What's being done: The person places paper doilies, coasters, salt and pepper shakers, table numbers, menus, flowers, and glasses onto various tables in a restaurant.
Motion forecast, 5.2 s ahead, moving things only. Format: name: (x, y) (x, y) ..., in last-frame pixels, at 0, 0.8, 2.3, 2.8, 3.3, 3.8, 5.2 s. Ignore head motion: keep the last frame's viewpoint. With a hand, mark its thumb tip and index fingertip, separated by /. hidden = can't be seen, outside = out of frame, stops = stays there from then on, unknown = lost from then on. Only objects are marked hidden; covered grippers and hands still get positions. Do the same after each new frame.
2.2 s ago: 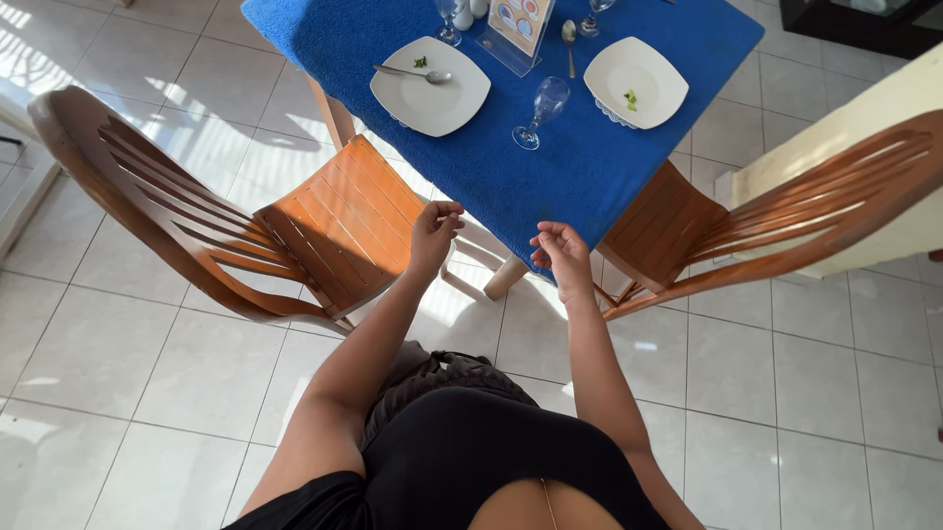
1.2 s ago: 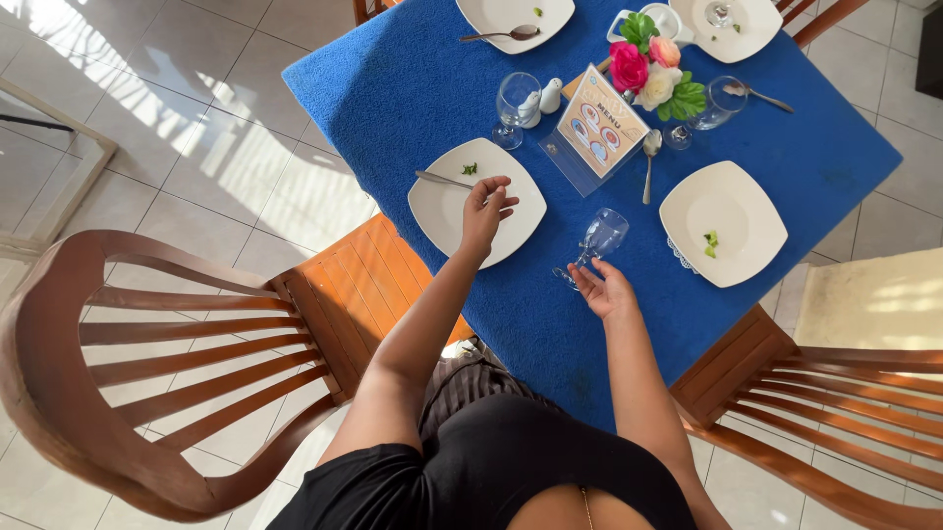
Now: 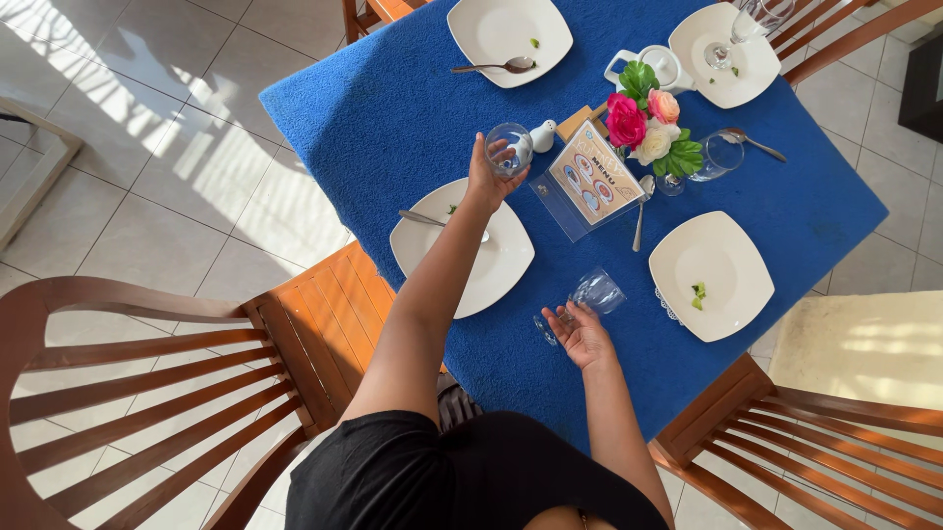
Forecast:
clear stemmed glass: (585, 300) (511, 353) outside outside outside outside outside
clear stemmed glass: (507, 150) (360, 387) outside outside outside outside outside
left hand: (479, 137)/(505, 142) (313, 367)/(362, 341) outside outside outside outside outside
right hand: (566, 304)/(569, 305) (481, 372)/(489, 346) outside outside outside outside outside

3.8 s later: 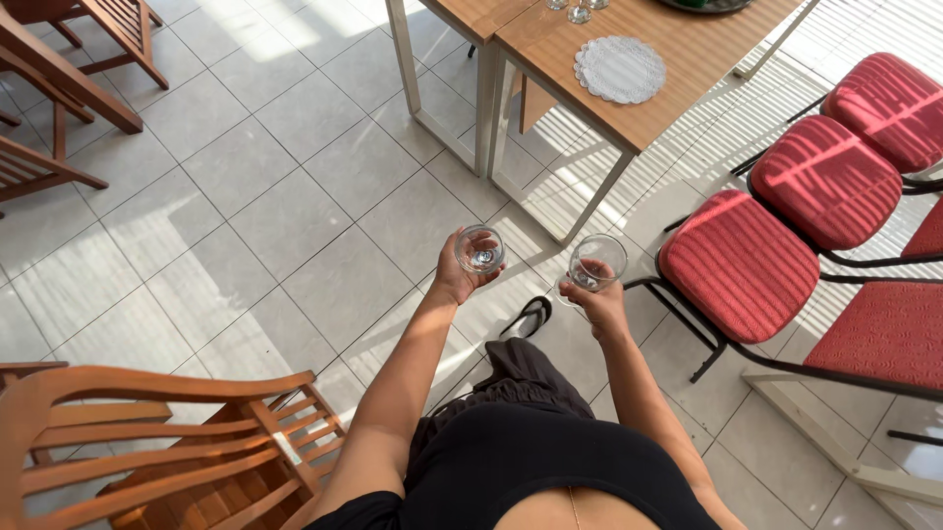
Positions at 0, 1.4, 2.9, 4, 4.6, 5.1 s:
clear stemmed glass: (595, 265) outside outside outside outside outside
clear stemmed glass: (480, 250) outside outside outside outside outside
left hand: (458, 227)/(488, 236) (545, 9)/(557, 24) (537, 19)/(545, 29) (540, 29)/(550, 33) (551, 54)/(558, 63) (665, 192)/(672, 201)
right hand: (563, 286)/(580, 263) (583, 38)/(603, 32) (561, 51)/(581, 47) (565, 46)/(586, 43) (587, 73)/(593, 72) (686, 259)/(691, 264)

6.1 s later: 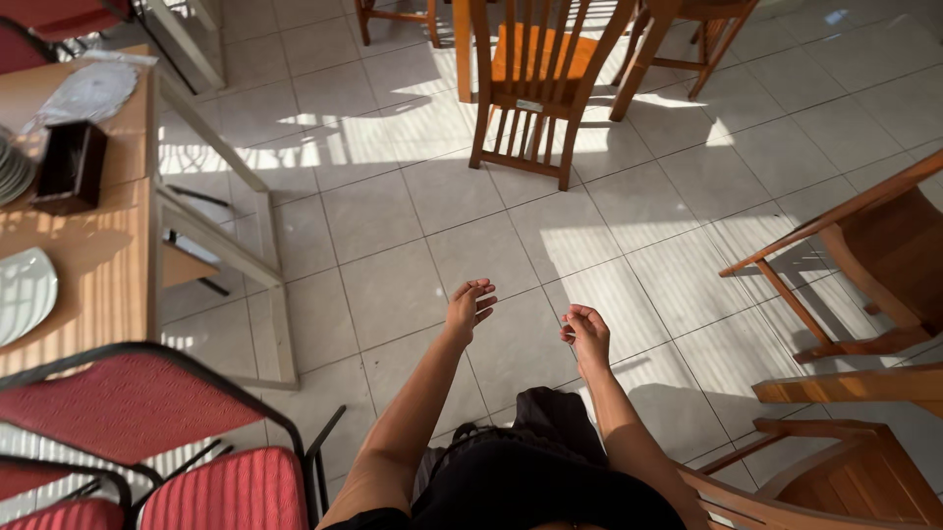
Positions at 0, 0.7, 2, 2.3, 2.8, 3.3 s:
left hand: (480, 289)/(487, 285) (630, 158)/(637, 155) outside outside outside outside
right hand: (570, 315)/(571, 309) (724, 164)/(725, 161) outside outside outside outside

